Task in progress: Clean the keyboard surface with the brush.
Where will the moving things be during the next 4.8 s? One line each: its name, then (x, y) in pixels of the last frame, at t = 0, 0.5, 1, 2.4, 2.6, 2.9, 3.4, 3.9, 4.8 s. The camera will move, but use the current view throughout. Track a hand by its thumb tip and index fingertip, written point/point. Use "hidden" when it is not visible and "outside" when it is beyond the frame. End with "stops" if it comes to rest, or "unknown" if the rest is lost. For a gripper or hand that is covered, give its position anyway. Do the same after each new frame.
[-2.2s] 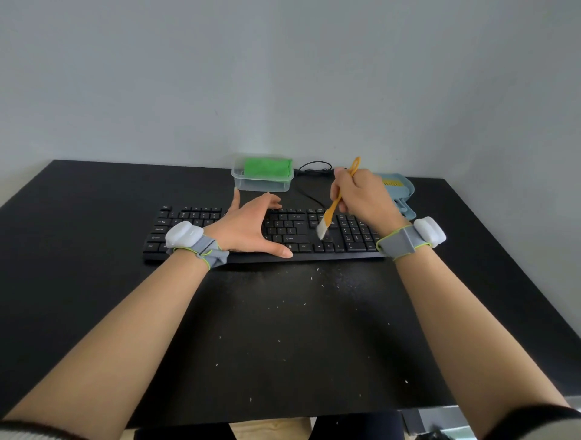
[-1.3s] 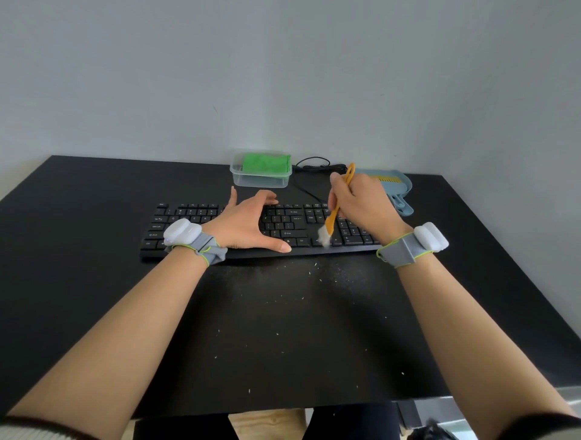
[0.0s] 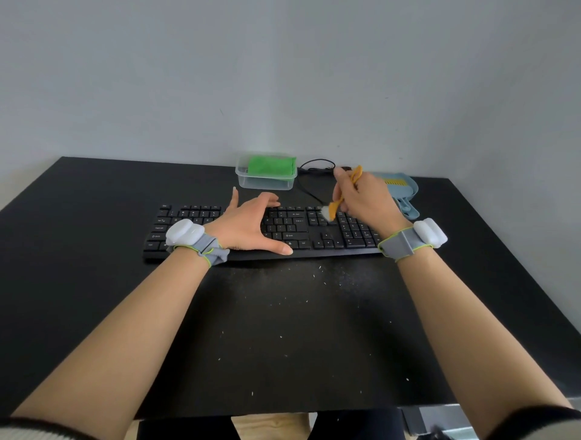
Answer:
small orange brush with white bristles: (342, 194) (347, 202) (359, 206) (362, 200) (366, 188) (375, 190) (382, 209) (385, 192) (403, 206)
right hand: (337, 169)/(335, 202) (347, 171)/(341, 207) (354, 164)/(349, 206) (362, 165)/(357, 205) (367, 155)/(359, 192) (376, 152)/(367, 194) (377, 162)/(371, 206) (388, 159)/(377, 198) (405, 166)/(391, 208)

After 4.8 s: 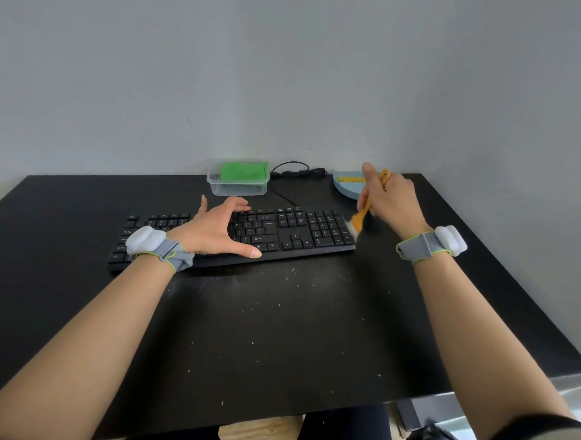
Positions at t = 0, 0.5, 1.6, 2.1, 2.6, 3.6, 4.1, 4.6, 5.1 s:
small orange brush with white bristles: (369, 203) (377, 214) (311, 213) (307, 226) (315, 220) (316, 220) (292, 216) (238, 242) (246, 246)
left hand: (261, 251)/(248, 202) (262, 250)/(249, 204) (241, 253)/(223, 199) (227, 261)/(211, 207) (225, 264)/(210, 206) (227, 262)/(210, 207) (227, 262)/(211, 207) (218, 271)/(209, 204) (218, 269)/(208, 206)
right hand: (367, 164)/(358, 206) (384, 167)/(366, 209) (317, 177)/(302, 216) (314, 180)/(298, 219) (326, 182)/(307, 217) (329, 192)/(308, 221) (289, 189)/(281, 214) (235, 247)/(227, 241) (241, 251)/(235, 250)

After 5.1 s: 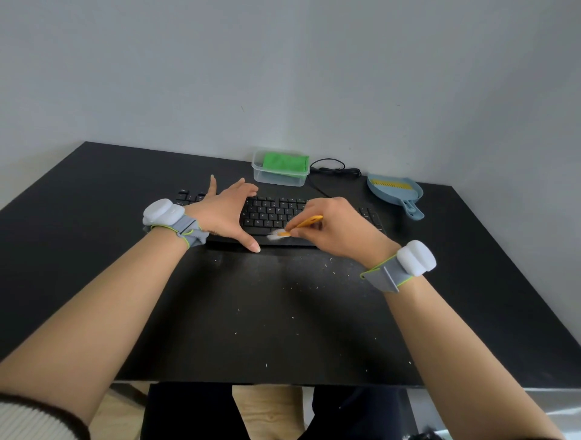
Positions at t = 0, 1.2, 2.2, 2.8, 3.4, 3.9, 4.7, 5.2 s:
small orange brush with white bristles: (297, 228) (352, 201) (361, 214) (359, 215) (359, 214) (353, 219) (340, 217) (340, 213)
left hand: (262, 248)/(255, 189) (276, 240)/(262, 188) stops
right hand: (292, 232)/(286, 230) (349, 191)/(343, 202) (360, 208)/(352, 217) (357, 210)/(348, 218) (357, 210)/(348, 218) (353, 212)/(344, 222) (340, 208)/(332, 221) (339, 204)/(331, 217)

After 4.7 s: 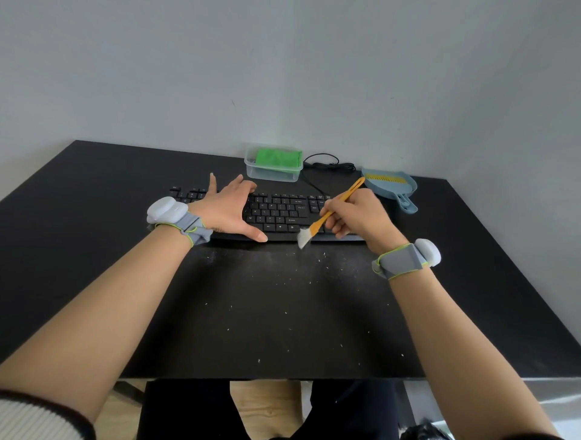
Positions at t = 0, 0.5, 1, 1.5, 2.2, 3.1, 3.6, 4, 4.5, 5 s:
small orange brush with white bristles: (331, 211) (332, 207) (315, 208) (317, 196) (316, 205) (329, 203) (335, 197) stops
right hand: (332, 203)/(324, 215) (330, 199)/(323, 212) (314, 198)/(307, 214) (317, 185)/(308, 202) (316, 193)/(308, 210) (328, 193)/(320, 209) (334, 184)/(324, 200) stops

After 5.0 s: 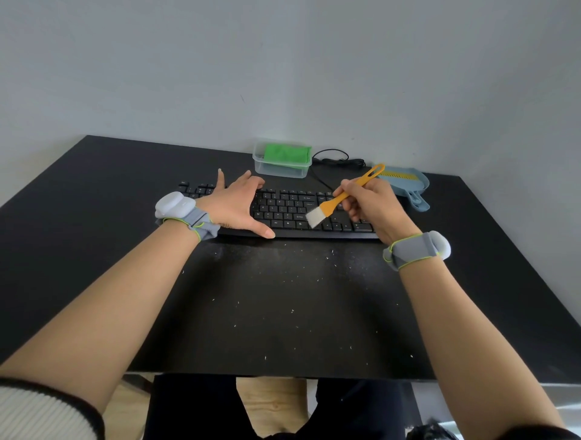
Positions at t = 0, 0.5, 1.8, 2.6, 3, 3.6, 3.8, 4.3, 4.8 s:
small orange brush with white bristles: (345, 194) (341, 192) (331, 202) (331, 191) (329, 194) (333, 192) (325, 198) (321, 194) (316, 191)
left hand: (275, 233)/(261, 182) (276, 232)/(262, 181) (275, 232)/(261, 182) (275, 232)/(260, 181) (276, 231)/(261, 181) (275, 232)/(261, 182) (275, 232)/(261, 181) (256, 230)/(243, 177) (230, 230)/(219, 175)
right hand: (345, 182)/(334, 198) (340, 180)/(329, 196) (330, 190)/(322, 205) (332, 179)/(323, 195) (329, 183)/(318, 197) (333, 181)/(322, 196) (325, 187)/(316, 203) (321, 182)/(313, 197) (316, 181)/(306, 194)

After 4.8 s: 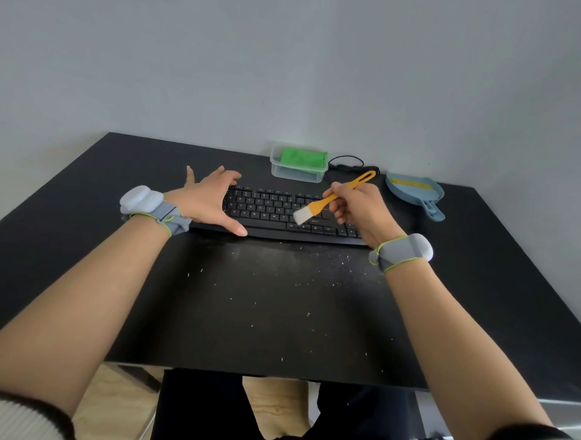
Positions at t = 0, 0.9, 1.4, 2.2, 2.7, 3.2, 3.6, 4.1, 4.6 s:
small orange brush with white bristles: (334, 196) (323, 195) (324, 190) (315, 195) (314, 188) (320, 185) (313, 186) (303, 187) (323, 186)
left hand: (247, 231)/(237, 176) (254, 230)/(241, 180) (255, 230)/(241, 181) (260, 231)/(246, 181) (263, 230)/(249, 181) (268, 230)/(254, 181) (268, 230)/(253, 181) (268, 228)/(252, 181) (246, 227)/(232, 175)
right hand: (335, 186)/(324, 199) (324, 185)/(314, 199) (325, 179)/(313, 194) (316, 183)/(307, 198) (315, 177)/(305, 191) (314, 181)/(314, 186) (306, 185)/(306, 190) (297, 185)/(296, 193) (321, 178)/(316, 192)

